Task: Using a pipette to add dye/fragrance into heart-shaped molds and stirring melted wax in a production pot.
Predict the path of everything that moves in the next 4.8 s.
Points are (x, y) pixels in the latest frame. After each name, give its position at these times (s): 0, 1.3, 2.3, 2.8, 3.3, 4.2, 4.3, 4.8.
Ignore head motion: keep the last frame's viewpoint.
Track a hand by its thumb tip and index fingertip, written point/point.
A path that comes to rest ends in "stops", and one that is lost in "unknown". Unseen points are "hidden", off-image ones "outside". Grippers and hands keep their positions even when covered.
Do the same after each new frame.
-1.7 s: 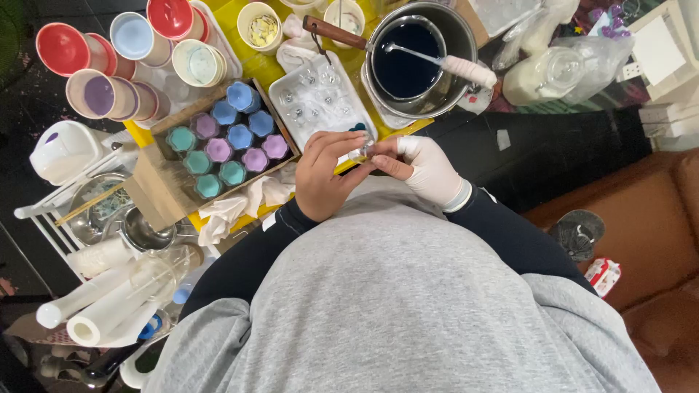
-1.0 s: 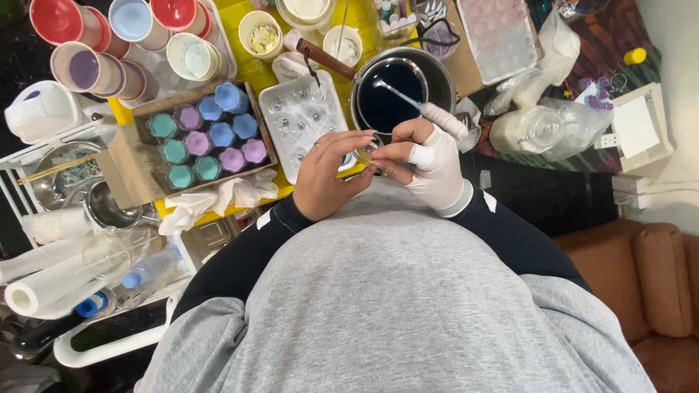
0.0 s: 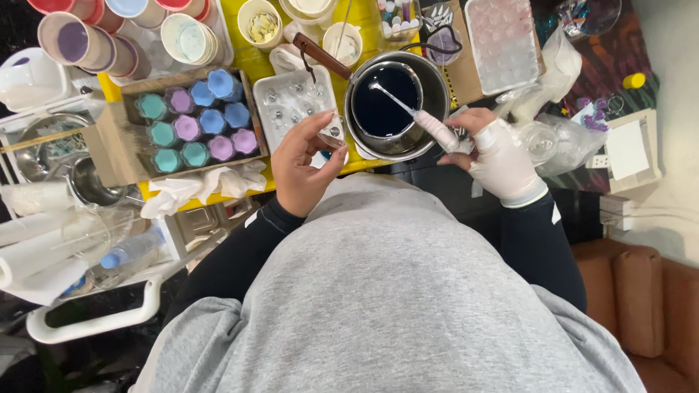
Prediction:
clear heart-shaped mold: (333, 131) (300, 117) (297, 114) (300, 113) (300, 115) (298, 115) (299, 116) (312, 118)
long metal spoon with white wrapped handle: (419, 116) (406, 107) (406, 88) (393, 102) (399, 113) (411, 105) (421, 106) (403, 99)
left hand: (342, 149)/(329, 114) (308, 137)/(297, 102) (305, 137)/(290, 98) (309, 135)/(296, 95) (309, 139)/(295, 97) (307, 139)/(292, 99) (306, 138)/(293, 99) (315, 141)/(304, 104)
right hand: (440, 162)/(451, 123) (417, 126)/(422, 111) (438, 97)/(442, 88) (409, 128)/(416, 115) (412, 131)/(417, 123) (441, 101)/(441, 100) (451, 102)/(451, 102) (418, 124)/(426, 114)

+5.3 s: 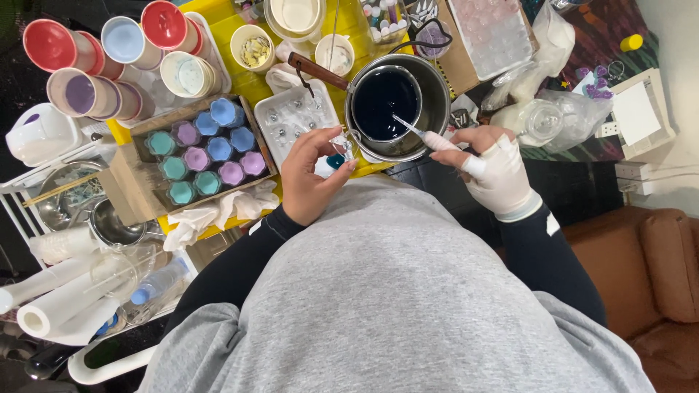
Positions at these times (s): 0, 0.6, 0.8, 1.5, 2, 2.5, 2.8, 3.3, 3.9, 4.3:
long metal spoon with white wrapped handle: (429, 139) (442, 131) (433, 117) (442, 102) (444, 105) (441, 103) (445, 104) (442, 105) (445, 103) (447, 100)
left hand: (353, 163)/(339, 128) (350, 164)/(335, 128) (345, 166)/(329, 130) (343, 165)/(329, 132) (344, 163)/(331, 132) (353, 167)/(349, 145) (355, 175)/(361, 156) (349, 167)/(340, 133) (351, 164)/(337, 129) (354, 156)/(340, 125)
right hand: (455, 161)/(434, 152) (452, 153)/(466, 142) (445, 133)/(458, 126) (473, 88)/(473, 88) (462, 114)/(469, 111) (472, 91)/(469, 93) (480, 94)/(477, 95) (471, 93)/(472, 94) (468, 103)/(473, 99) (481, 89)/(480, 91)

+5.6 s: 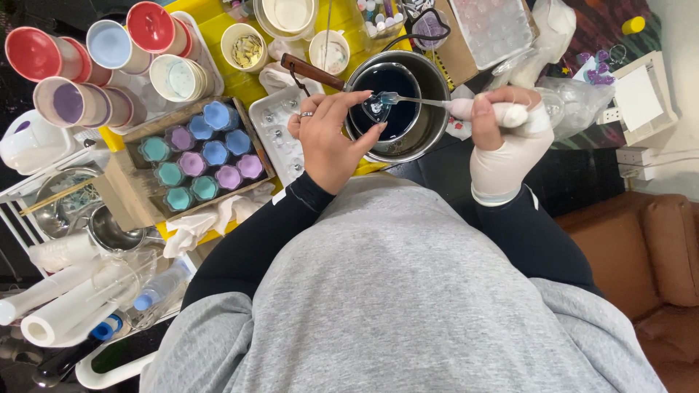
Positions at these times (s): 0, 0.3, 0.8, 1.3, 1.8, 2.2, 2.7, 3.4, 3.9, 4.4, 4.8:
clear heart-shaped mold: (377, 108) (376, 107) (369, 109) (356, 115) (364, 113) (374, 114) (374, 112) (361, 118) (354, 122) (372, 114) (370, 115)
long metal spoon with white wrapped handle: (452, 106) (438, 118) (476, 95) (435, 99) (459, 91) (452, 107) (435, 133) (449, 104) (442, 100) (453, 106) (438, 125)
left hand: (379, 128)/(366, 97) (381, 129)/(366, 99) (374, 132)/(359, 103) (361, 137)/(344, 108) (369, 135)/(354, 107) (379, 136)/(365, 106) (379, 134)/(364, 105) (365, 140)/(351, 111) (360, 144)/(344, 115) (377, 136)/(362, 107) (376, 136)/(361, 108)
right hand: (481, 103)/(489, 100) (455, 122)/(465, 128) (513, 88)/(518, 89) (467, 86)/(466, 89) (502, 76)/(502, 76) (487, 96)/(494, 93) (452, 143)/(465, 150) (477, 100)/(483, 99) (476, 88)/(475, 88) (493, 95)/(498, 94) (465, 131)/(472, 130)

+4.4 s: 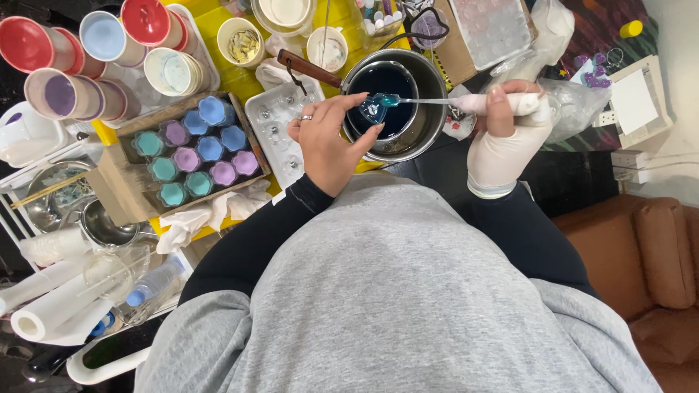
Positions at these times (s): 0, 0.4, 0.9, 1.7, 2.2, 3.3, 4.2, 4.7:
clear heart-shaped mold: (374, 108) (372, 109) (366, 110) (359, 114) (370, 112) (362, 115) (371, 112) (375, 115)
long metal spoon with white wrapped handle: (457, 102) (441, 120) (437, 125) (435, 93) (456, 101) (465, 92) (459, 94) (446, 119)
left hand: (379, 130)/(364, 100) (377, 130)/(363, 102) (372, 131)/(357, 103) (365, 136)/(348, 107) (376, 135)/(360, 105) (369, 136)/(353, 109) (376, 134)/(360, 105) (379, 136)/(365, 109)
right hand: (498, 90)/(502, 90) (468, 127)/(475, 126) (461, 134)/(472, 133) (467, 81)/(468, 82) (498, 92)/(497, 97) (500, 84)/(504, 89) (500, 79)/(502, 79) (472, 122)/(479, 119)

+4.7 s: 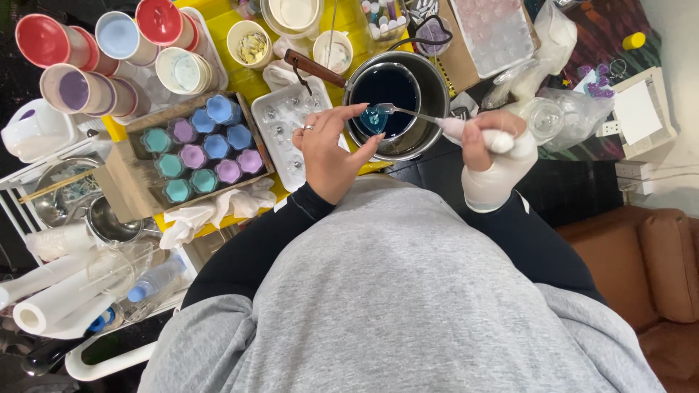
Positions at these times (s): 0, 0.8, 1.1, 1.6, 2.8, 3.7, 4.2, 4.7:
clear heart-shaped mold: (375, 118) (356, 116) (359, 115) (372, 112) (364, 114) (373, 113) stops
long metal spoon with white wrapped handle: (444, 123) (443, 96) (449, 90) (450, 105) (441, 103) (452, 106) (441, 130) (472, 100)
left hand: (378, 139)/(365, 112) (364, 136)/(347, 110) (365, 136)/(349, 108) (377, 133)/(363, 105) (371, 135)/(353, 106) (378, 133)/(364, 106) (380, 135)/(365, 106) (376, 133)/(360, 102)
right hand: (471, 127)/(477, 124) (472, 86)/(474, 88) (484, 78)/(482, 82) (491, 96)/(492, 96) (464, 101)/(469, 99) (491, 96)/(493, 97) (464, 141)/(477, 143) (513, 96)/(514, 95)

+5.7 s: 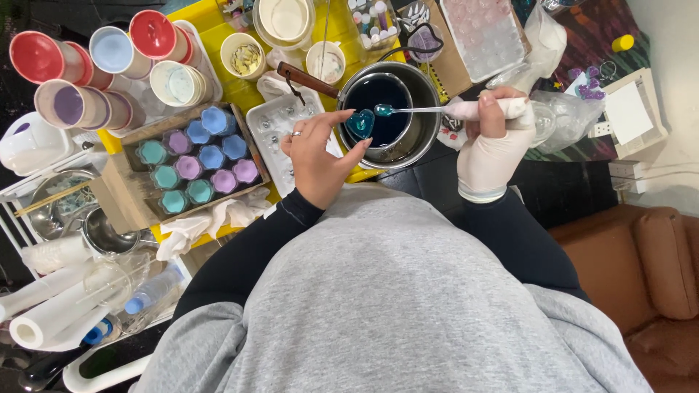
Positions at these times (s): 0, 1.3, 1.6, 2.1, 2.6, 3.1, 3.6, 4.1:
long metal spoon with white wrapped handle: (449, 109) (450, 112) (441, 108) (449, 106) (439, 130) (456, 114) (433, 104) (455, 101)
right hand: (488, 98)/(491, 98) (477, 108)/(480, 110) (465, 98)/(469, 98) (488, 94)/(490, 93) (465, 131)/(470, 126) (496, 113)/(499, 109) (461, 92)/(464, 92) (495, 86)/(495, 87)

